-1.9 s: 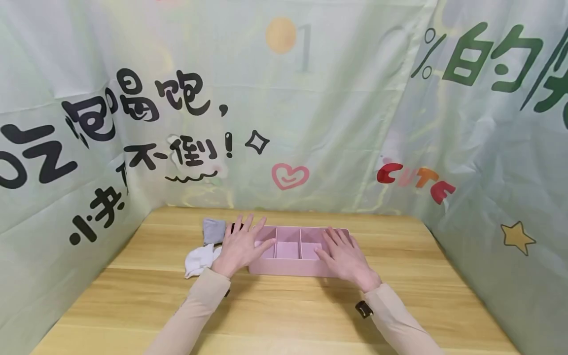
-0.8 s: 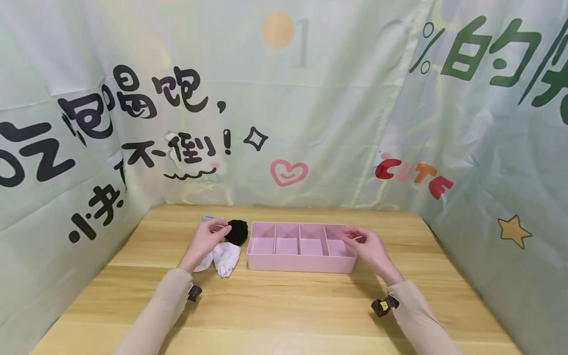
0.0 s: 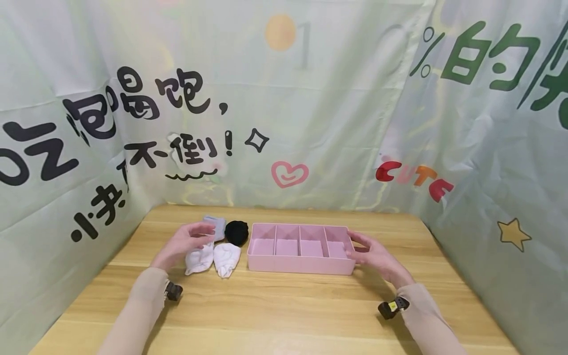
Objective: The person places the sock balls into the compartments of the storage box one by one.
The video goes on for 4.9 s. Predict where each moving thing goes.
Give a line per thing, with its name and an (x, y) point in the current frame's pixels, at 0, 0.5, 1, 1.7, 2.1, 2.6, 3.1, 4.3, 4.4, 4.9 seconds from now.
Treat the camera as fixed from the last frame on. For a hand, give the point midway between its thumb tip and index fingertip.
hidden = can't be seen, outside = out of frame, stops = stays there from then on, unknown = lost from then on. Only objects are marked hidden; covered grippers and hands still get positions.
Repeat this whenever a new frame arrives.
white sock ball: (199, 258) (199, 258) (199, 258) (197, 259) (195, 256) (200, 249) (206, 236) (231, 228) (233, 228) (240, 226)
left hand: (216, 235) (206, 244) (203, 255) (202, 254) (200, 252) (203, 247) (211, 236) (236, 228) (238, 229) (245, 226)

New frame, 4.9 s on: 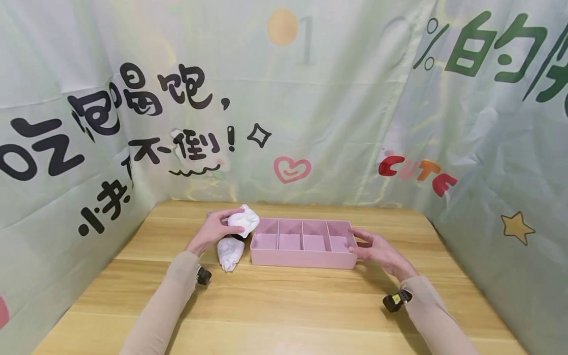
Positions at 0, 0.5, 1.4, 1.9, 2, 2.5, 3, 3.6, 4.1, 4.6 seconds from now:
white sock ball: (243, 221) (252, 225) (262, 231) (265, 237) stops
left hand: (248, 221) (255, 226) (268, 231) (271, 234) (270, 234) (261, 228) (247, 227) (236, 235) (237, 246) (238, 252)

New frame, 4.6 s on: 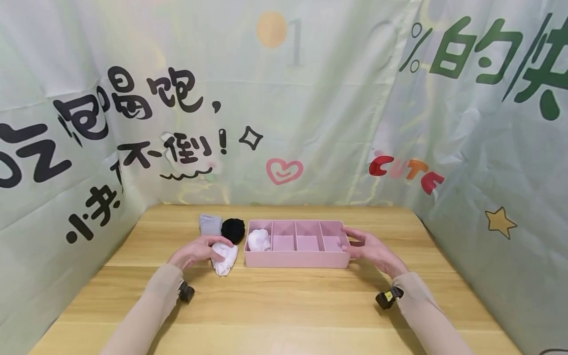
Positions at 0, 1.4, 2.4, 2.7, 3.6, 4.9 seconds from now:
white sock ball: (224, 257) (227, 241) (251, 232) (256, 229) (274, 232) (283, 239)
left hand: (232, 255) (233, 233) (258, 222) (266, 227) (284, 231) (287, 230)

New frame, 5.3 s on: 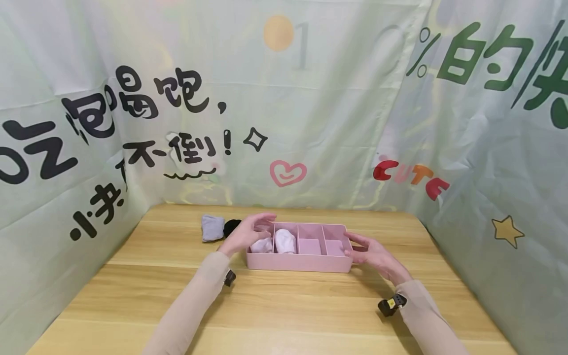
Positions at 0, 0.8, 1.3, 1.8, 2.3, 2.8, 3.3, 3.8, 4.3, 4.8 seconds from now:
gray sock ball: (212, 229) (212, 229) (212, 229) (212, 229) (212, 229) (212, 230) (213, 231) (208, 228) (212, 221) (224, 221)
left hand: (278, 227) (252, 227) (237, 224) (221, 219) (215, 222) (221, 225) (220, 228) (217, 224) (220, 217) (229, 214)

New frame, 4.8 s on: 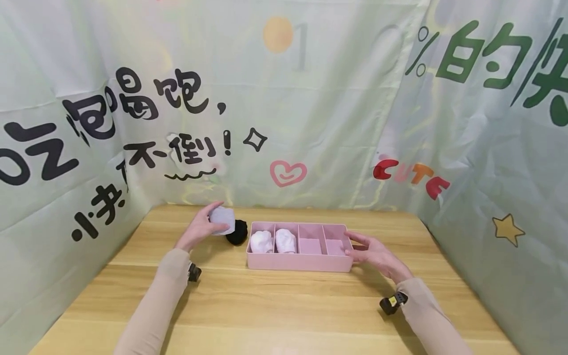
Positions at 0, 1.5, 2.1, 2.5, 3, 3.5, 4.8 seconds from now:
gray sock ball: (223, 221) (266, 225) (282, 226) (292, 229) (302, 231) (308, 235) (310, 239)
left hand: (230, 215) (271, 221) (287, 220) (297, 224) (306, 225) (313, 227) (294, 220)

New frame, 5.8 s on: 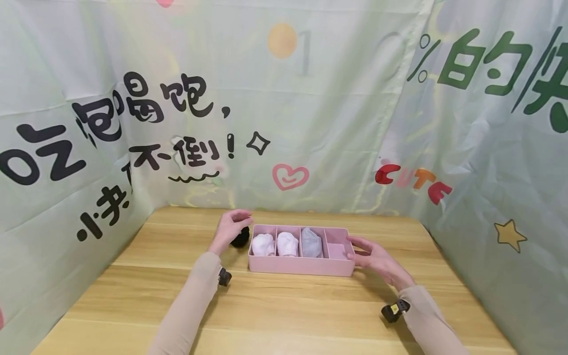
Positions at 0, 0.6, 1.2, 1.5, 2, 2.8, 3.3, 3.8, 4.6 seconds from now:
black sock ball: (239, 236) (239, 236) (238, 234) (239, 235) (238, 236) (240, 217) (258, 216) (273, 223) (294, 227)
left hand: (256, 217) (244, 223) (250, 227) (250, 230) (248, 229) (247, 208) (264, 211) (280, 220) (301, 225)

